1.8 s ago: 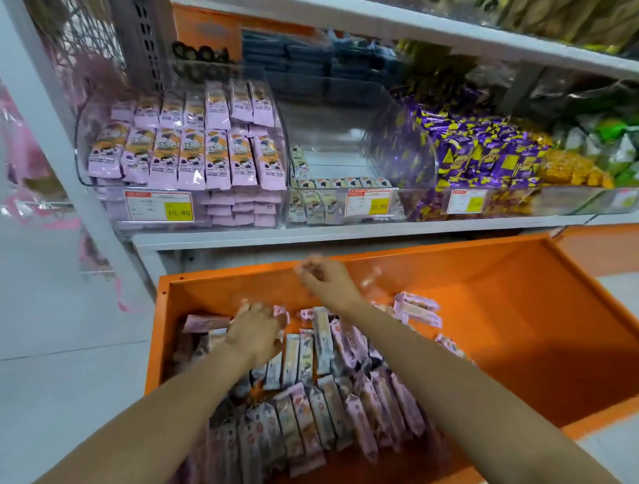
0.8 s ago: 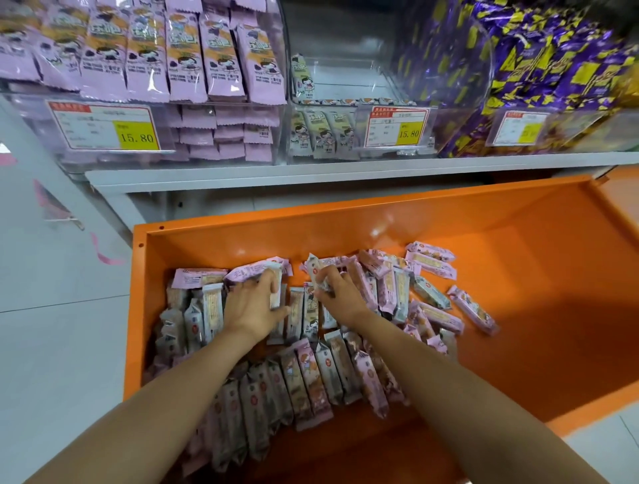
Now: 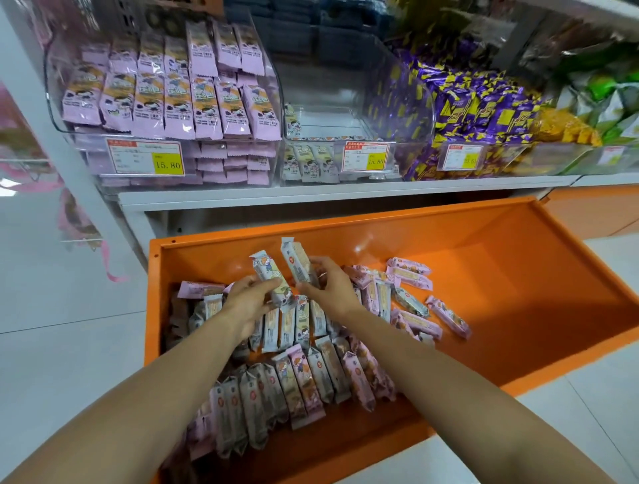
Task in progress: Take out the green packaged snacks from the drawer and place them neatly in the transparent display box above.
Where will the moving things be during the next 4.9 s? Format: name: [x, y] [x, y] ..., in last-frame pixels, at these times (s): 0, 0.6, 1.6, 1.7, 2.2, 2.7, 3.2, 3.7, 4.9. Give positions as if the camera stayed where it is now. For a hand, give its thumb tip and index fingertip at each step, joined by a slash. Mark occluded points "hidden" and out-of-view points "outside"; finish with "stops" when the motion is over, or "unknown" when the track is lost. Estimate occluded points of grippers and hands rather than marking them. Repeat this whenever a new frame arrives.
green snack packet: [271, 276] [281, 269] [342, 169] [350, 137] [326, 83] [307, 109] [305, 121] stops
green snack packet: [298, 262] [301, 262] [359, 162] [370, 127] [341, 77] [320, 106] [319, 122] stops
green snack packet: [287, 326] [287, 326] [287, 326] [287, 326] [287, 326] [287, 326] [287, 326] [287, 326] [289, 311]
green snack packet: [303, 322] [303, 322] [303, 322] [303, 322] [303, 322] [303, 322] [303, 322] [303, 322] [309, 307]
left hand: [285, 280]/[275, 283] [292, 276]/[286, 270] [335, 188]/[317, 175] [329, 173]/[318, 157] [278, 159]/[283, 107] [273, 165]/[282, 106] [274, 159]/[281, 107] [289, 288]/[292, 280] [298, 320]/[290, 314]
right hand: [296, 283]/[306, 257] [304, 280]/[304, 273] [342, 197]/[362, 169] [352, 166]/[375, 139] [328, 96]/[347, 106] [303, 124]/[326, 125] [309, 97]/[316, 97] [307, 191]/[306, 207] [303, 323]/[311, 307]

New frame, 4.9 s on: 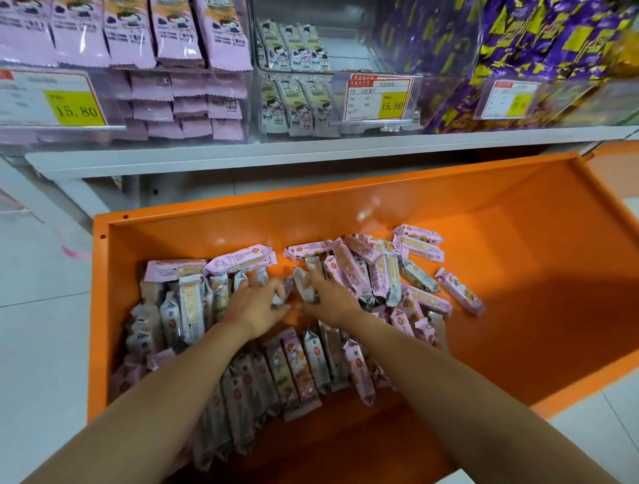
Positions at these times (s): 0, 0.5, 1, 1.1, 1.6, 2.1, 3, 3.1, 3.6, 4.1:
green snack packet: [281, 291] [272, 284] [272, 266] [273, 260] [299, 216] [372, 22] [334, 41] [330, 40] [334, 49] [334, 49]
green snack packet: [304, 285] [301, 260] [291, 250] [291, 245] [321, 204] [399, 13] [352, 39] [349, 39] [354, 49] [354, 49]
left hand: [291, 302]/[281, 296] [273, 281]/[270, 288] [284, 271]/[277, 268] [287, 267]/[281, 264] [319, 234]/[309, 228] [317, 85]/[318, 70] [277, 80]/[267, 19] [275, 74]/[269, 24] [274, 82]/[270, 42] [287, 258]/[292, 235]
right hand: [297, 304]/[306, 285] [316, 263]/[311, 262] [297, 275]/[304, 253] [297, 273]/[305, 250] [305, 256]/[336, 205] [386, 59]/[421, 12] [329, 42]/[371, 19] [325, 47]/[367, 24] [339, 3]/[343, 12] [308, 135]/[304, 153]

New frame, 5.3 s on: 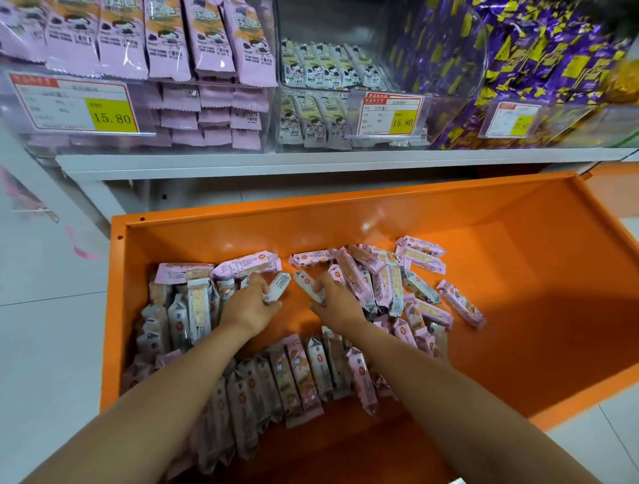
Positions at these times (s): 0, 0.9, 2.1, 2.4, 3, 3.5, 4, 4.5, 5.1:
green snack packet: [277, 287] [282, 261] [348, 151] [358, 19] [295, 34] [289, 31] [296, 39] [303, 57] [303, 57]
green snack packet: [309, 286] [299, 257] [378, 141] [390, 18] [316, 28] [306, 27] [313, 35] [341, 22] [382, 64]
left hand: [279, 297]/[265, 290] [297, 288]/[296, 275] [351, 150]/[342, 174] [289, 94]/[291, 58] [265, 83]/[261, 29] [261, 80]/[257, 26] [267, 67]/[274, 21] [281, 53]/[277, 19] [283, 56]/[280, 20]
right hand: [309, 302]/[317, 288] [306, 270]/[309, 269] [360, 182]/[389, 134] [373, 54]/[409, 17] [286, 33]/[317, 24] [273, 32]/[293, 33] [292, 61]/[294, 29] [348, 36]/[358, 18] [386, 73]/[391, 73]

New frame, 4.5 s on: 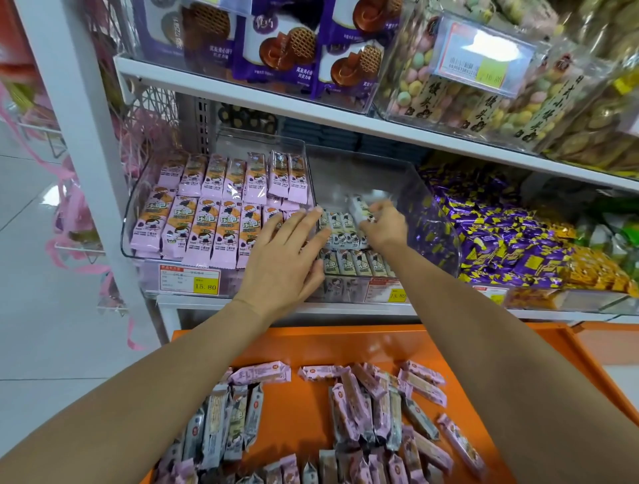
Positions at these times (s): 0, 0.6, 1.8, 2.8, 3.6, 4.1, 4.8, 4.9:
green snack packet: [360, 211] [389, 233] stops
green snack packet: outside outside outside outside [276, 453] [287, 445] [285, 420] [282, 412]
green snack packet: outside outside outside outside [297, 442] [303, 431] [296, 412] [296, 408]
left hand: [316, 256]/[317, 230] [318, 255]/[319, 228] [306, 387]/[306, 373] [275, 482]/[263, 474] [283, 420]/[276, 431] [286, 412]/[288, 418] [284, 391]/[276, 400] [283, 387]/[273, 395]
right hand: [364, 221]/[372, 209] [392, 241]/[396, 239] [343, 296]/[334, 296] [303, 481]/[301, 466] [299, 424]/[305, 412] [304, 410]/[299, 412] [299, 407]/[299, 392] [293, 414]/[298, 384]

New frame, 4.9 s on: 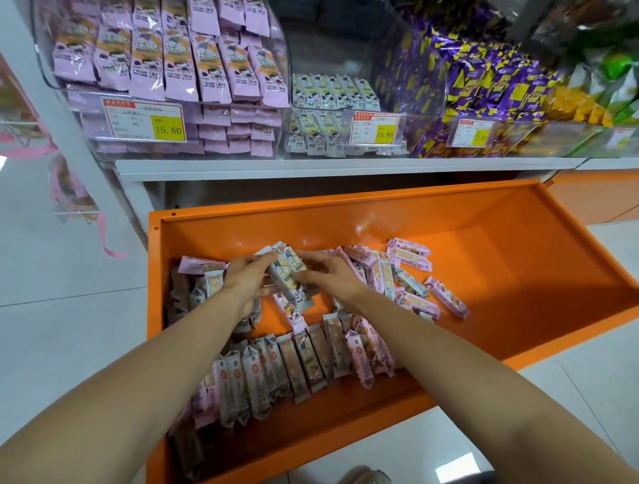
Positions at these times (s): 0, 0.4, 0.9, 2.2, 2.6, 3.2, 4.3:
green snack packet: [283, 274] [297, 233] [342, 77] [298, 75] [299, 80] stops
green snack packet: [296, 269] [310, 227] [360, 76] [314, 75] [315, 81] stops
pink snack packet: [291, 312] [291, 312] [291, 312] [291, 312] [291, 312] [291, 312] [302, 266]
left hand: [279, 253]/[270, 260] [292, 219]/[290, 222] [292, 91]/[289, 72] [278, 114]/[275, 69] [302, 183]/[304, 173] [249, 296]/[243, 272] [272, 282]/[270, 263]
right hand: [293, 274]/[293, 253] [304, 262]/[313, 212] [352, 111]/[367, 73] [295, 70]/[312, 60] [318, 61]/[311, 63] [282, 289]/[277, 280] [306, 283]/[300, 273]

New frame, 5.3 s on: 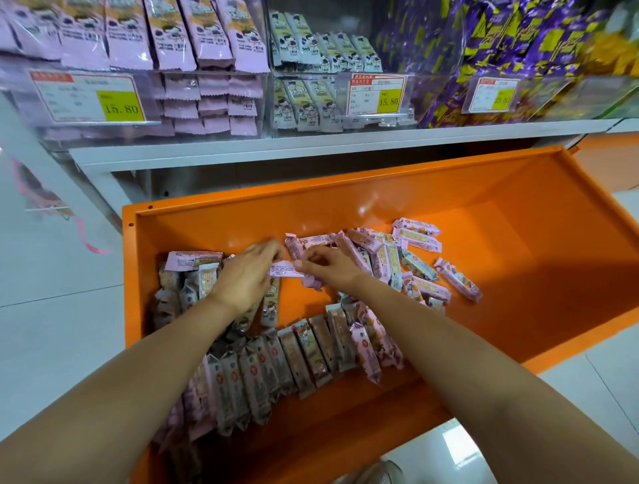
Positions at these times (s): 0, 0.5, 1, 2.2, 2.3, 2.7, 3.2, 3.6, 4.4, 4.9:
pink snack packet: [300, 255] [302, 224] [304, 232] [302, 232] [293, 238] [290, 232] [330, 173] [356, 85] outside outside
pink snack packet: [279, 268] [278, 249] [264, 249] [273, 261] [273, 258] [273, 245] [311, 175] [333, 94] outside outside
left hand: [265, 273]/[280, 257] [282, 241]/[288, 257] [278, 248]/[253, 243] [284, 272]/[273, 263] [286, 269]/[274, 260] [298, 260]/[287, 256] [297, 156]/[285, 190] [265, 108]/[258, 55] [43, 31]/[38, 1] [22, 60]/[24, 7]
right hand: [297, 267]/[303, 270] [295, 261]/[304, 244] [299, 276]/[304, 250] [305, 262]/[316, 225] [296, 268]/[305, 236] [287, 276]/[297, 231] [330, 210]/[338, 160] [355, 135]/[363, 84] outside outside

